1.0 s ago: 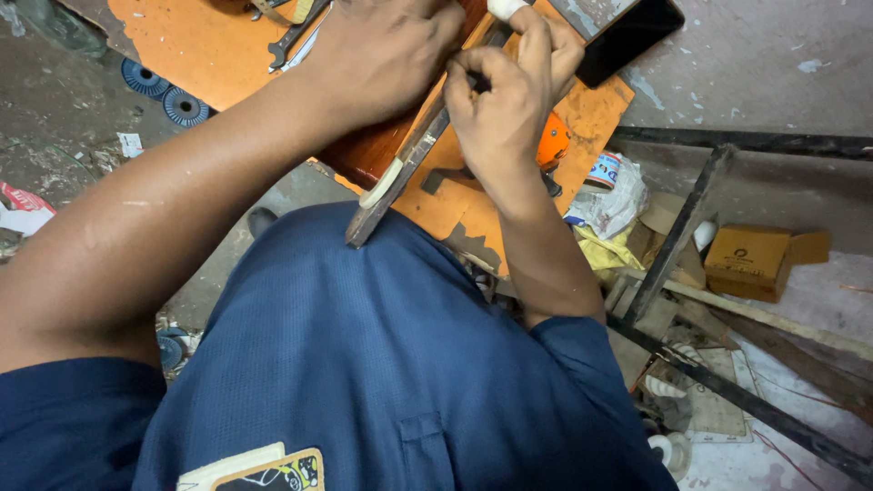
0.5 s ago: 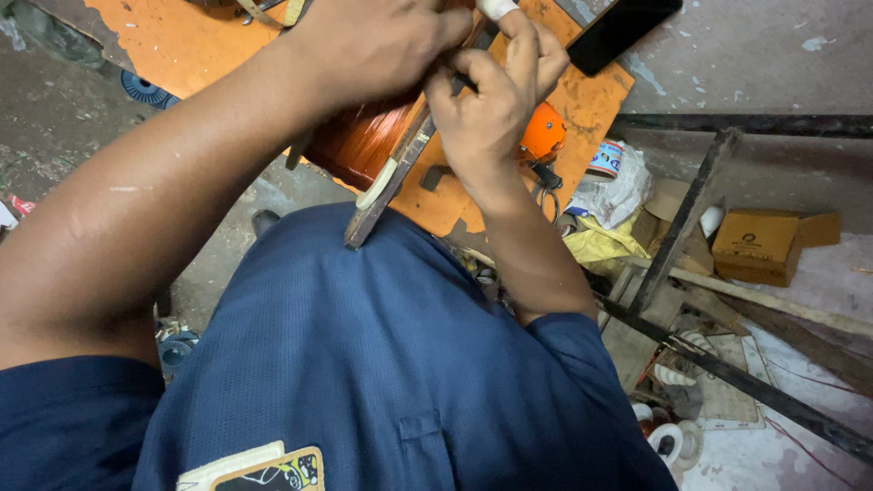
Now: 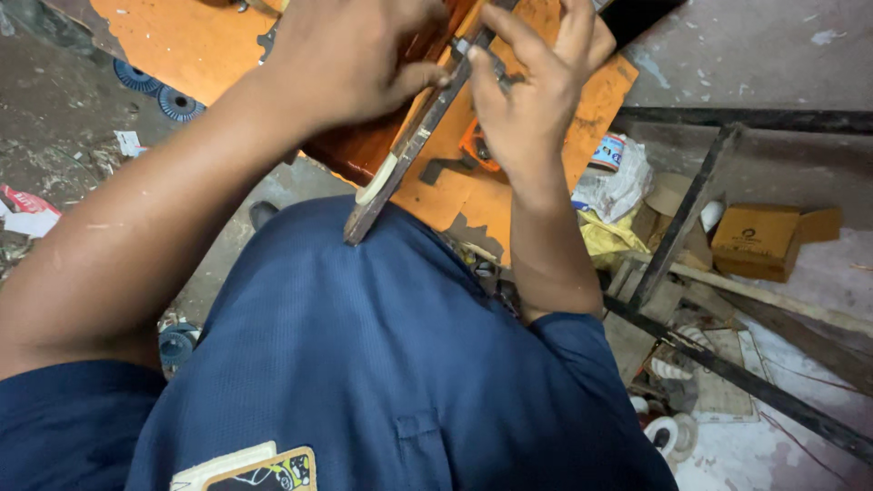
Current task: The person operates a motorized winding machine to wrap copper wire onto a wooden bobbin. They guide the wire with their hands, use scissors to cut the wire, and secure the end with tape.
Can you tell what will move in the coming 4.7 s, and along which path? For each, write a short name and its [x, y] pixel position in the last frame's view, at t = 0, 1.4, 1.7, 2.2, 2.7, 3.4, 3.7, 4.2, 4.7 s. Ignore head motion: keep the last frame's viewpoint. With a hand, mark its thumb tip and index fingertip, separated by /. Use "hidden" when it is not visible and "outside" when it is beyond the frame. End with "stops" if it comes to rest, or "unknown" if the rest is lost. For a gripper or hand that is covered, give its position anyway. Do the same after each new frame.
small metal nut: [461, 46] [454, 42] [447, 48] [459, 46] [458, 47] [458, 48] [456, 48] [441, 38] [420, 27]
left hand: [434, 71]/[424, 28] [430, 58]/[424, 34] [417, 44]/[416, 30] [426, 54]/[423, 26] [423, 51]/[416, 35] [424, 58]/[422, 43] [418, 31]/[430, 25] [390, 41]/[402, 23] [365, 15]/[366, 21]
right hand: [471, 61]/[487, 26] [461, 56]/[460, 19] [449, 51]/[460, 48] [468, 47]/[468, 12] [453, 48]/[460, 43] [501, 36]/[522, 28] [494, 43]/[506, 35] [454, 28]/[492, 3] [446, 22]/outside

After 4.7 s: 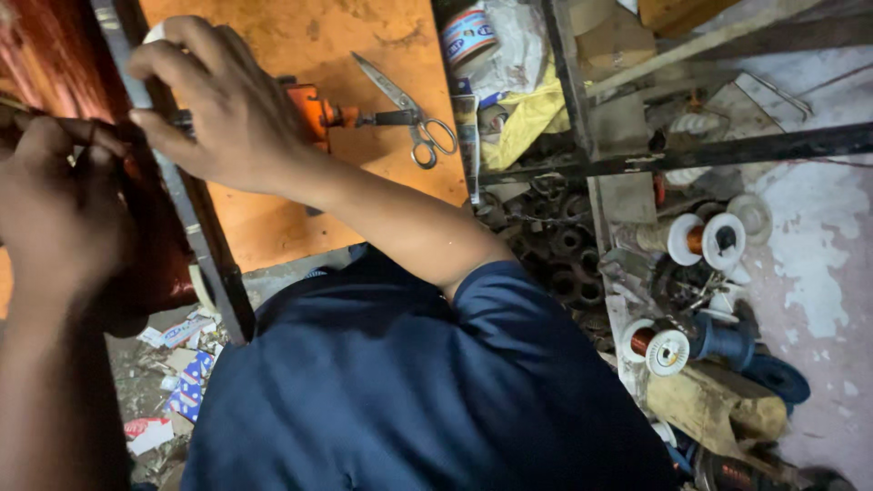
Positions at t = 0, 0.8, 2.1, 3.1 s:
small metal nut: [141, 134] [121, 137] [101, 140] hidden
left hand: [97, 164]/[104, 167] [140, 189]/[107, 178] [121, 143]/[115, 144] [74, 175]/[89, 177]
right hand: [141, 118]/[142, 69] [129, 118]/[130, 63] [114, 126]/[113, 58] [120, 123]/[121, 62]

